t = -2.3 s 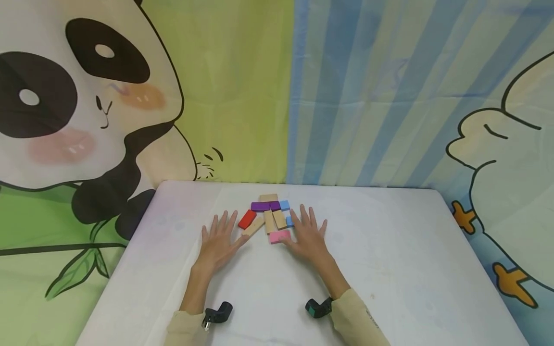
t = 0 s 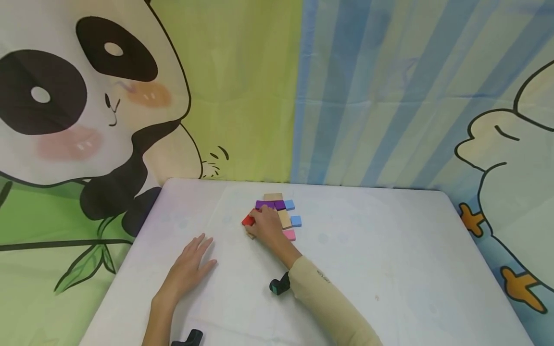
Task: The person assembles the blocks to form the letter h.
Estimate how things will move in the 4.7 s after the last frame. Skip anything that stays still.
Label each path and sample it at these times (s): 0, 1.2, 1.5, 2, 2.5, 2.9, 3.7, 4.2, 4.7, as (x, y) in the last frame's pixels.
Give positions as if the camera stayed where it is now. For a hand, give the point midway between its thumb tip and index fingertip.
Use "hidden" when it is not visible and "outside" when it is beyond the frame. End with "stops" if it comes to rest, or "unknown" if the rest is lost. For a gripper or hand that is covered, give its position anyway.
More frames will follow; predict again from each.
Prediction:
red rectangular block: (248, 221) (212, 250) stops
purple rectangular block: (265, 204) (265, 204) (265, 204) (260, 206) (261, 206) (261, 207) (262, 208) (261, 207) (246, 213)
right hand: (244, 224) (208, 256) (211, 254) (256, 209) (262, 210) (262, 212) (260, 214) (255, 210) (240, 216)

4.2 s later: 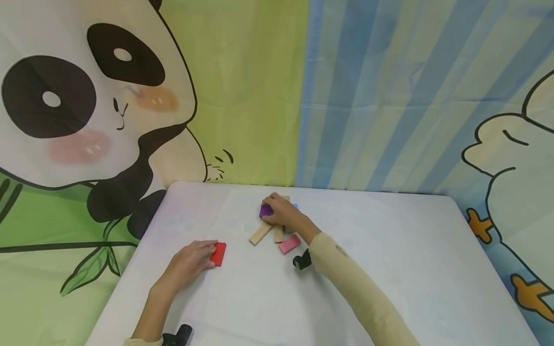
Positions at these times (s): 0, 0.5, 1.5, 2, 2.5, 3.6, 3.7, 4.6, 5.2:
purple rectangular block: (266, 210) (250, 216) (229, 233) (223, 233) stops
left hand: (213, 260) (213, 260) (211, 260) (212, 260) (212, 259) (216, 248) stops
right hand: (259, 213) (245, 219) (223, 236) (219, 238) (219, 237) (219, 237) (220, 236) (292, 208) (291, 206)

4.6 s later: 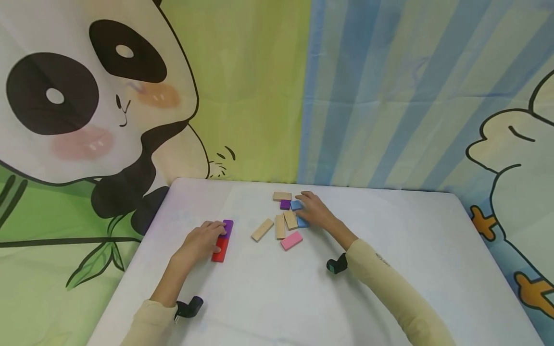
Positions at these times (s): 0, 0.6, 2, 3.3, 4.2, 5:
plain wooden block: (290, 220) (290, 220) (290, 221) (250, 212) (230, 211) (230, 212)
right hand: (294, 205) (293, 203) (291, 225) (248, 214) (227, 214) (230, 214)

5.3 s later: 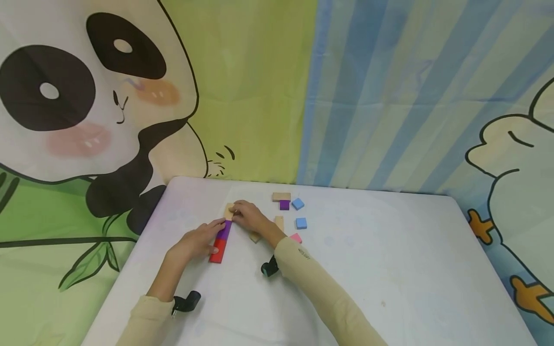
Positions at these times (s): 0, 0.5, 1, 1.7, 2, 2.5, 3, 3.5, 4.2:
right hand: (228, 215) (227, 216) (227, 217) (227, 216) (227, 217) (233, 217) (278, 230) (278, 235) (278, 236)

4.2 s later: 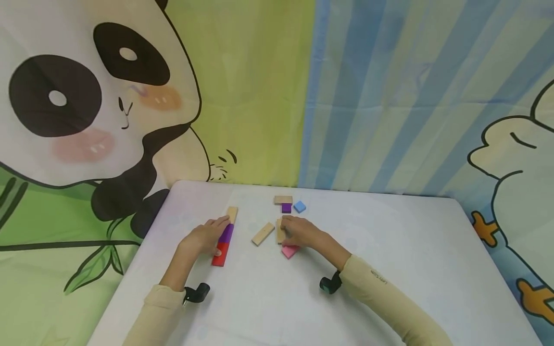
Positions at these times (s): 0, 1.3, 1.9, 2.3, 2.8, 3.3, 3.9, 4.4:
plain wooden block: (280, 231) (280, 231) (273, 220) (261, 215) (244, 200) (232, 197) stops
right hand: (280, 239) (279, 238) (270, 226) (258, 219) (241, 204) (229, 201) stops

